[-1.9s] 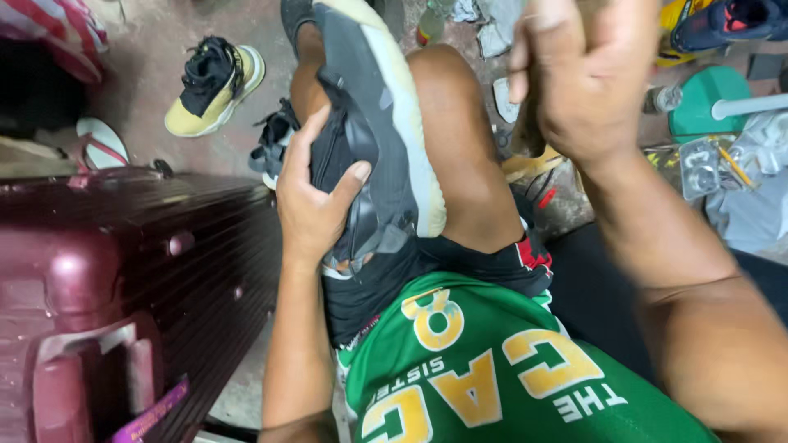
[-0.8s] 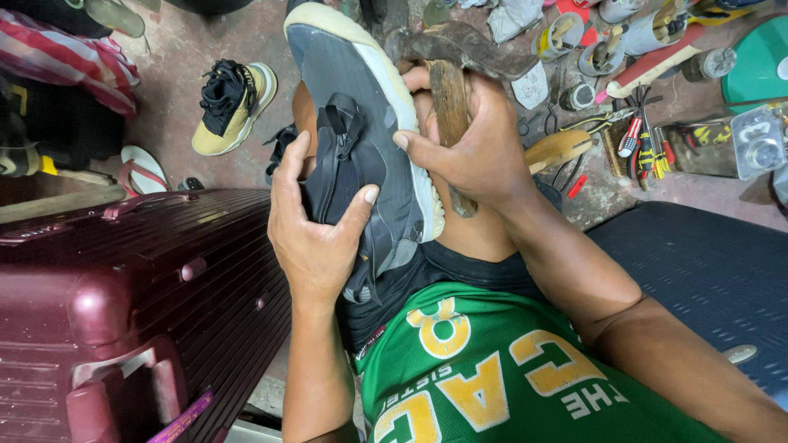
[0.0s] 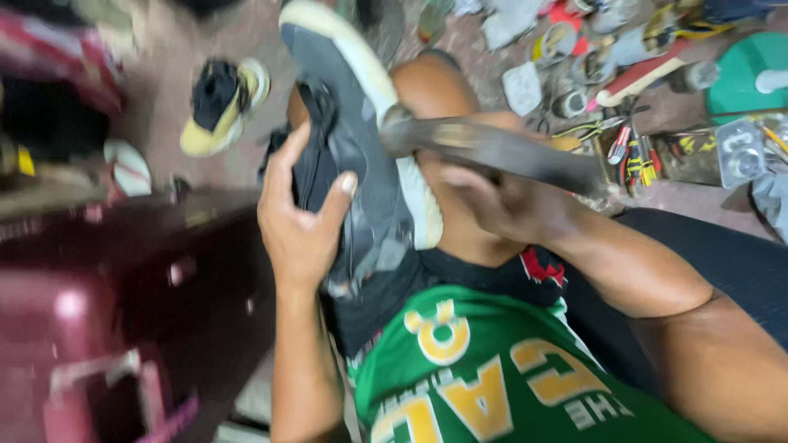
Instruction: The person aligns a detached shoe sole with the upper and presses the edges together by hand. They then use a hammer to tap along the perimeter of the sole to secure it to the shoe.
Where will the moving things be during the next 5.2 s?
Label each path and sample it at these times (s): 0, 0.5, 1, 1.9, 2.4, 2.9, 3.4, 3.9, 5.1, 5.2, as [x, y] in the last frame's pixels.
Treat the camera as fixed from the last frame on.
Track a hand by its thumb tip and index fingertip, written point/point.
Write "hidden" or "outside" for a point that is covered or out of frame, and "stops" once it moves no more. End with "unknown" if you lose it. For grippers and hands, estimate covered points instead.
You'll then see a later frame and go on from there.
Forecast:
dark grey sneaker with cream sole: [363, 145] [362, 146] [358, 148] [361, 147] [353, 147] [412, 160] [419, 163] [400, 167] [393, 169] [402, 184]
wooden-handled hammer: [480, 150] [461, 108] [445, 79] [454, 122] [450, 135] [513, 74] [512, 84] [640, 61] [572, 72] [559, 86]
left hand: [354, 167]/[309, 115] [343, 171]/[301, 120] [347, 178]/[294, 131] [345, 178]/[296, 132] [348, 163]/[277, 77] [432, 204]/[353, 88] [438, 204]/[359, 89] [419, 153]/[353, 64] [405, 161]/[351, 69] [415, 175]/[353, 78]
right hand: [431, 169]/[431, 130] [437, 148]/[443, 136] [380, 136]/[400, 66] [400, 165]/[410, 135] [411, 157]/[408, 133] [455, 120]/[462, 67] [465, 128]/[490, 48] [527, 111]/[516, 86] [510, 102]/[511, 96] [497, 110]/[519, 80]

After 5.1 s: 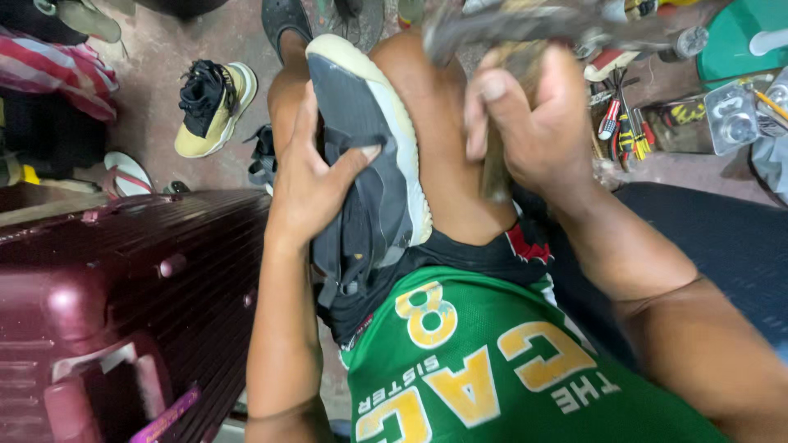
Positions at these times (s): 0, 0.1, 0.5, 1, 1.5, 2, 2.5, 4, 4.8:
dark grey sneaker with cream sole: [367, 172] [376, 186] [385, 192] [389, 182] [387, 182] [380, 181] [389, 196] [396, 226] [398, 217]
wooden-handled hammer: [520, 62] [511, 77] [479, 93] [479, 95] [476, 96] [471, 93] [649, 74] [566, 76] [500, 77]
left hand: [377, 163]/[318, 81] [387, 176]/[319, 89] [408, 187]/[329, 98] [411, 180]/[330, 95] [408, 181]/[327, 94] [400, 182]/[322, 97] [404, 191]/[331, 107] [423, 160]/[400, 125] [432, 167]/[399, 125]
right hand: [464, 96]/[468, 91] [455, 105]/[474, 75] [430, 150]/[451, 86] [426, 142]/[448, 96] [425, 157]/[443, 94] [430, 146]/[442, 96] [527, 78]/[503, 102] [511, 122]/[512, 128] [450, 150]/[467, 68]

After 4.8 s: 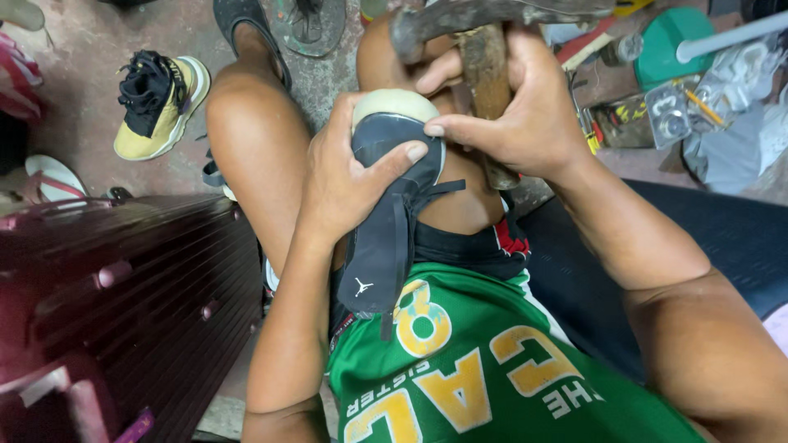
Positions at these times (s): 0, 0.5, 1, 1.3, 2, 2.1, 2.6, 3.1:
dark grey sneaker with cream sole: [388, 203] [394, 200] [398, 206] [398, 196] [377, 185] [370, 180] [378, 166] [355, 178]
wooden-handled hammer: [485, 55] [470, 60] [634, 111] [488, 54] [583, 68] [588, 72] [577, 18] [659, 10]
left hand: [420, 150]/[384, 109] [401, 148]/[382, 104] [421, 140]/[382, 102] [416, 128]/[380, 93] [388, 105]/[370, 84] [401, 107]/[372, 80] [443, 82]/[427, 35] [435, 111]/[411, 57]
right hand: [438, 131]/[452, 48] [439, 125]/[438, 56] [552, 88]/[538, 92] [483, 111]/[480, 84] outside/[564, 59] [597, 9]/[562, 30] [569, 35]/[557, 40] [566, 37]/[543, 71]

